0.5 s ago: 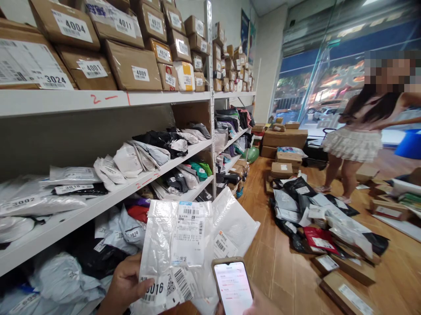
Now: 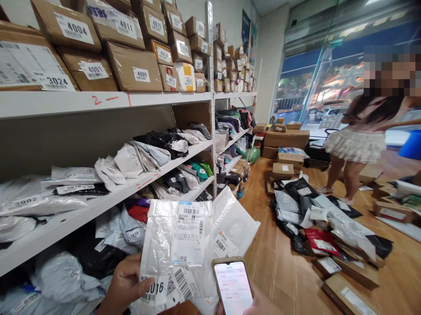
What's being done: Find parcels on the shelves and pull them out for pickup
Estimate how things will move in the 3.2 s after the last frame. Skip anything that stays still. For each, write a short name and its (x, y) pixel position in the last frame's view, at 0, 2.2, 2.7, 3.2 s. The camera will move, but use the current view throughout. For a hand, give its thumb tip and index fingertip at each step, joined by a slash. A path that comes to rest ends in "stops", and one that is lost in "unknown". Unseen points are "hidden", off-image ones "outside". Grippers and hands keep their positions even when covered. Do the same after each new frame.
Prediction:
bunch of white plastic mailer parcels: (194, 247) hidden (220, 184) hidden
smartphone with lit screen: (234, 287) (251, 212) (250, 192) (283, 177)
right hand: outside/(221, 279) (259, 214)/(249, 207) (243, 189)/(246, 190) (271, 171)/(277, 174)

